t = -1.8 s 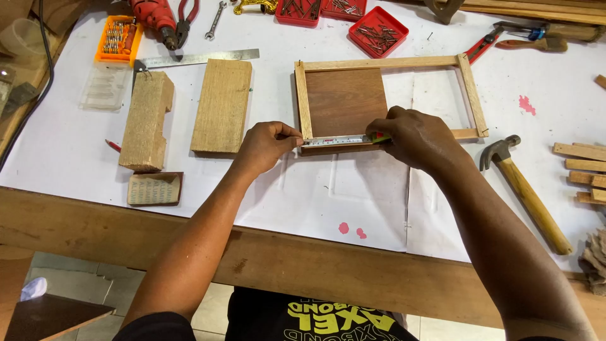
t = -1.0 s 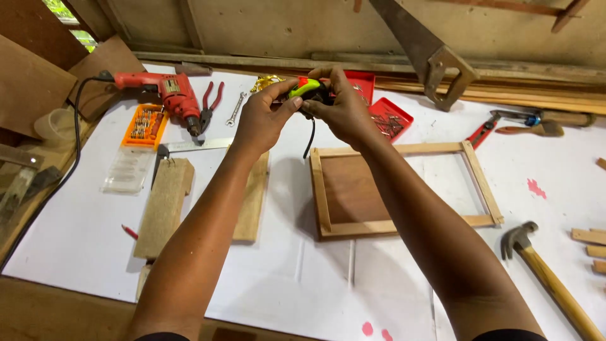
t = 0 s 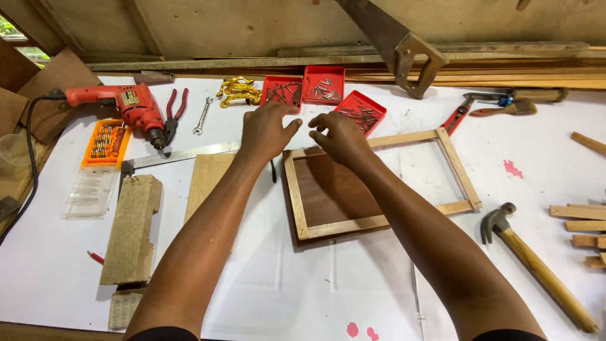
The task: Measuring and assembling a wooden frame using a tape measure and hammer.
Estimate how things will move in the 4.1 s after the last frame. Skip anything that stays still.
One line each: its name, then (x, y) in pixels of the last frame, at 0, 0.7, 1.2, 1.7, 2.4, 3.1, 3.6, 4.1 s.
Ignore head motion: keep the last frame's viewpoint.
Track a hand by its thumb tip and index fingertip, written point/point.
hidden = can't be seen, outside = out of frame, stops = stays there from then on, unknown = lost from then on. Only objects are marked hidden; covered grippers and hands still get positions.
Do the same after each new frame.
small metal nail: hidden hidden hidden (365, 133) (338, 207) (311, 241) stops
left hand: (301, 122)/(296, 111) (352, 110)/(354, 110) (357, 111)/(355, 108) (366, 139)/(359, 133) (337, 220)/(330, 206) (311, 252)/(306, 239) (310, 252)/(304, 238) (311, 250)/(301, 239)
right hand: (311, 133)/(313, 126) (376, 116)/(375, 110) (368, 107)/(372, 106) (367, 134)/(369, 134) (344, 199)/(344, 197) (321, 232)/(323, 225) (318, 238)/(319, 232) (313, 242)/(316, 236)

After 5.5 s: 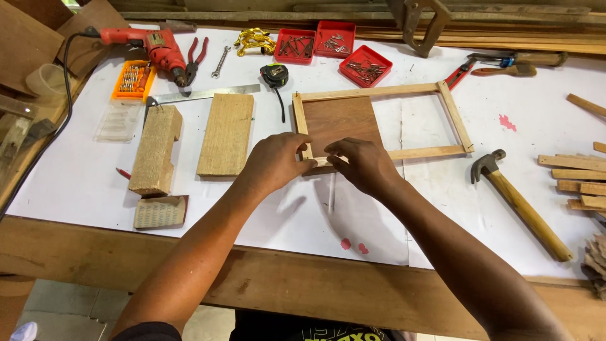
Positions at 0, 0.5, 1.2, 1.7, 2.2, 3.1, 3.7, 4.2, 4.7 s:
claw hammer with wooden handle: (515, 202) (515, 202) (515, 208) (438, 172) (348, 161) (351, 172) (346, 175) (345, 160) (343, 172)
small metal nail: (308, 157) hidden hidden hidden (300, 168) hidden hidden (297, 171) hidden
left hand: (313, 166)/(308, 141) (458, 185)/(459, 163) (482, 194)/(494, 180) (411, 158)/(418, 147) (301, 180)/(296, 150) (302, 178)/(299, 160) (301, 178)/(293, 174) (301, 180)/(295, 168) (301, 181)/(292, 176)
right hand: (330, 161)/(329, 151) (463, 182)/(468, 168) (521, 209)/(523, 182) (427, 174)/(427, 150) (340, 163)/(335, 150) (339, 174)/(335, 161) (333, 177)/(329, 162) (336, 165)/(330, 147) (334, 174)/(328, 159)

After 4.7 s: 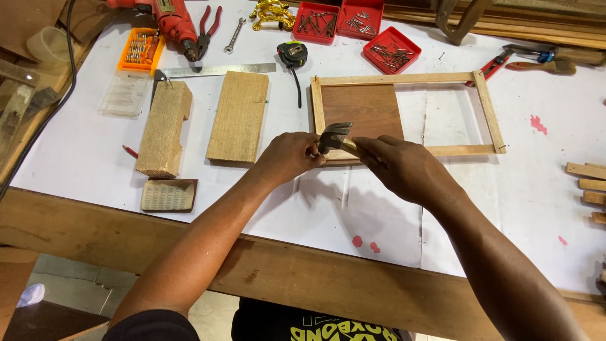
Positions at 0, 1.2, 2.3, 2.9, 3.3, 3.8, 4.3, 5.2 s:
claw hammer with wooden handle: (371, 157) (371, 158) (377, 143) (376, 147) (371, 159) (395, 148) (481, 186) (515, 220)
left hand: (325, 163)/(316, 156) (326, 160)/(317, 154) (326, 162)/(323, 144) (327, 162)/(318, 151) (326, 160)/(318, 156) (350, 156)/(345, 113) (486, 181)/(480, 132) (516, 216)/(525, 181)
right hand: (364, 158)/(358, 141) (362, 159)/(356, 143) (368, 146)/(365, 125) (367, 151)/(362, 132) (362, 159)/(357, 148) (392, 153)/(390, 129) (505, 195)/(510, 171) (548, 208)/(560, 192)

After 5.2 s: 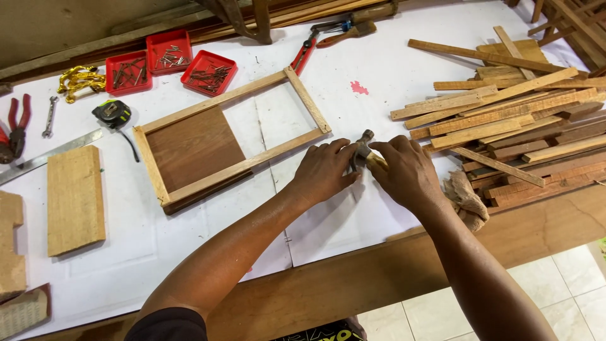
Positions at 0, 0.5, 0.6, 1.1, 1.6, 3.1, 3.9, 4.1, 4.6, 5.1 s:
rectangular wooden frame: (230, 136) (230, 136) (230, 136) (216, 135) (191, 145) (234, 135) stops
dark brown wooden board: (195, 154) (195, 154) (195, 154) (195, 154) (177, 152) (216, 140) stops
left hand: (358, 179)/(354, 146) (247, 168)/(235, 145) (213, 165)/(200, 141) (154, 182)/(143, 164) (140, 185)/(123, 161) (207, 172)/(188, 151) (223, 181)/(209, 151) (209, 186)/(204, 174) (204, 188)/(198, 178) (207, 184)/(200, 176)
right hand: (372, 163)/(374, 146) (260, 171)/(256, 152) (245, 176)/(238, 155) (203, 186)/(190, 185) (180, 185)/(170, 175) (251, 147)/(252, 128) (248, 167)/(249, 145) (240, 175)/(238, 166) stops

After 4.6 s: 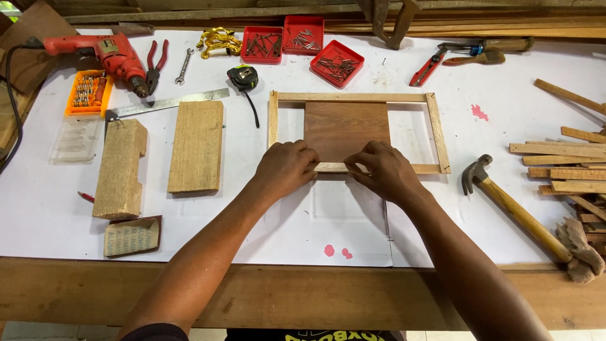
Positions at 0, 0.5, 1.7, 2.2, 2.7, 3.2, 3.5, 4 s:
left hand: (316, 176)/(312, 164) (318, 173)/(313, 163) (284, 153)/(272, 134) (279, 173)/(274, 157) stops
right hand: (350, 173)/(351, 163) (353, 171)/(354, 164) (330, 174)/(328, 157) (320, 168)/(319, 163) (319, 169)/(318, 163) (319, 170)/(320, 161) stops

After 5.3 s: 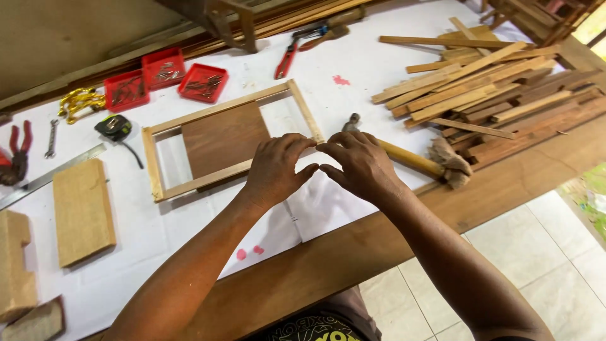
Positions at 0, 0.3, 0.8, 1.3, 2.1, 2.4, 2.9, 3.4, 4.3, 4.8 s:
light brown wooden strip: hidden hidden (501, 63) (497, 66) (476, 66) (461, 81) (469, 83) (474, 87) (473, 64) (460, 74)
pale flat wooden strip: (415, 83) (415, 83) (415, 83) (399, 76) (406, 68) (406, 68) (405, 74) stops
left hand: (316, 169)/(313, 143) (406, 142)/(408, 116) (466, 103)/(462, 78) (463, 87)/(463, 77) (452, 73)/(460, 63) (452, 88)/(462, 72) (460, 96)/(467, 78) (460, 105)/(475, 85) (472, 68)/(482, 53) (471, 80)/(463, 78)
right hand: (323, 169)/(320, 146) (412, 138)/(417, 115) (466, 110)/(479, 83) (471, 98)/(485, 82) (476, 99)/(492, 84) (474, 100)/(504, 72) (473, 100)/(497, 77) (479, 108)/(500, 85) (490, 93)/(498, 87) (483, 94)/(507, 62)

